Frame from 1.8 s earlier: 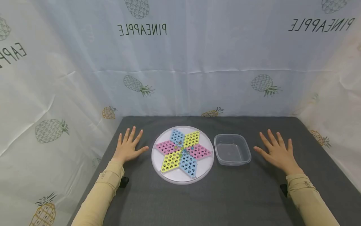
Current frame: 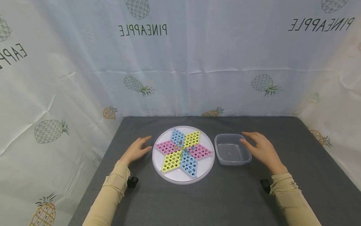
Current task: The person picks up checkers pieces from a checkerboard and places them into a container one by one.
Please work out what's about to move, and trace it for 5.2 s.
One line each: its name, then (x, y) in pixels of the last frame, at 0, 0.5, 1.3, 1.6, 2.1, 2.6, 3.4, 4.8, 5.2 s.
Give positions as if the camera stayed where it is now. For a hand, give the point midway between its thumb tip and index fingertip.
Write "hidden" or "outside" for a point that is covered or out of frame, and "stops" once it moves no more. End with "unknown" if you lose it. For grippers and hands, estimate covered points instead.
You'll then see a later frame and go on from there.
right hand: (244, 138) (233, 137) (220, 138) (216, 139) (208, 141) (199, 144) (192, 147) stops

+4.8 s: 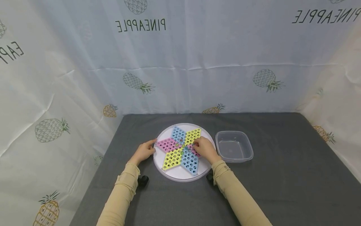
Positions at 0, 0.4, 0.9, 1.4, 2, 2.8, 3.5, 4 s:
blue glass marble: (193, 144) (194, 144) (193, 141) (193, 140) (202, 137) (219, 136) (220, 141) (220, 142)
right hand: (193, 147) (193, 146) (193, 144) (194, 142) (202, 138) (219, 136) (221, 142) (221, 144)

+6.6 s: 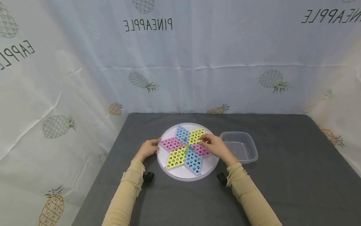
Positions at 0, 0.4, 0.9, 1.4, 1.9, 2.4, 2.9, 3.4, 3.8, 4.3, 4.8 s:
clear glass marble: (193, 146) (193, 146) (193, 146) (193, 148) (193, 148) (193, 147) (196, 144) (201, 142) (207, 140) (218, 138) (226, 142)
right hand: (200, 143) (196, 146) (193, 150) (192, 152) (192, 151) (194, 150) (197, 147) (202, 144) (209, 142) (219, 140) (227, 143)

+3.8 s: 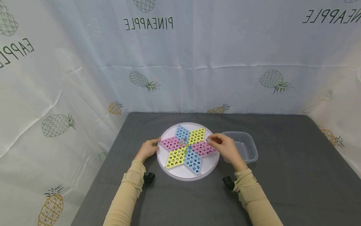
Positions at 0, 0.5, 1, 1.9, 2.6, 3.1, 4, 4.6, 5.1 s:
clear glass marble: (208, 139) (219, 138) (226, 142) (224, 146) (223, 149) stops
right hand: (209, 142) (219, 140) (227, 143) (225, 146) (225, 138) (215, 137) (191, 146) (190, 149) (189, 149)

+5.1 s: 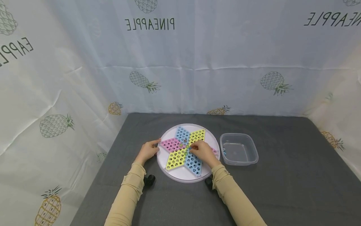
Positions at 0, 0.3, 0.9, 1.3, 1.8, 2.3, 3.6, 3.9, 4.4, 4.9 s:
blue glass marble: (191, 149) (191, 148) (192, 144) (196, 142) (206, 140) (219, 138) (224, 146) stops
right hand: (190, 151) (190, 150) (191, 146) (195, 144) (207, 142) (220, 138) (225, 147) (225, 146) (225, 137) (204, 138)

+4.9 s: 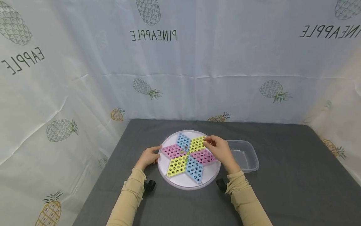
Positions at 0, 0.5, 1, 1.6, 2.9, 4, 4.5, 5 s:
green glass marble: (188, 154) (188, 154) (188, 154) (187, 155) (200, 151) (224, 149) stops
right hand: (204, 143) (188, 153) (185, 160) (186, 162) (200, 154) (226, 150) stops

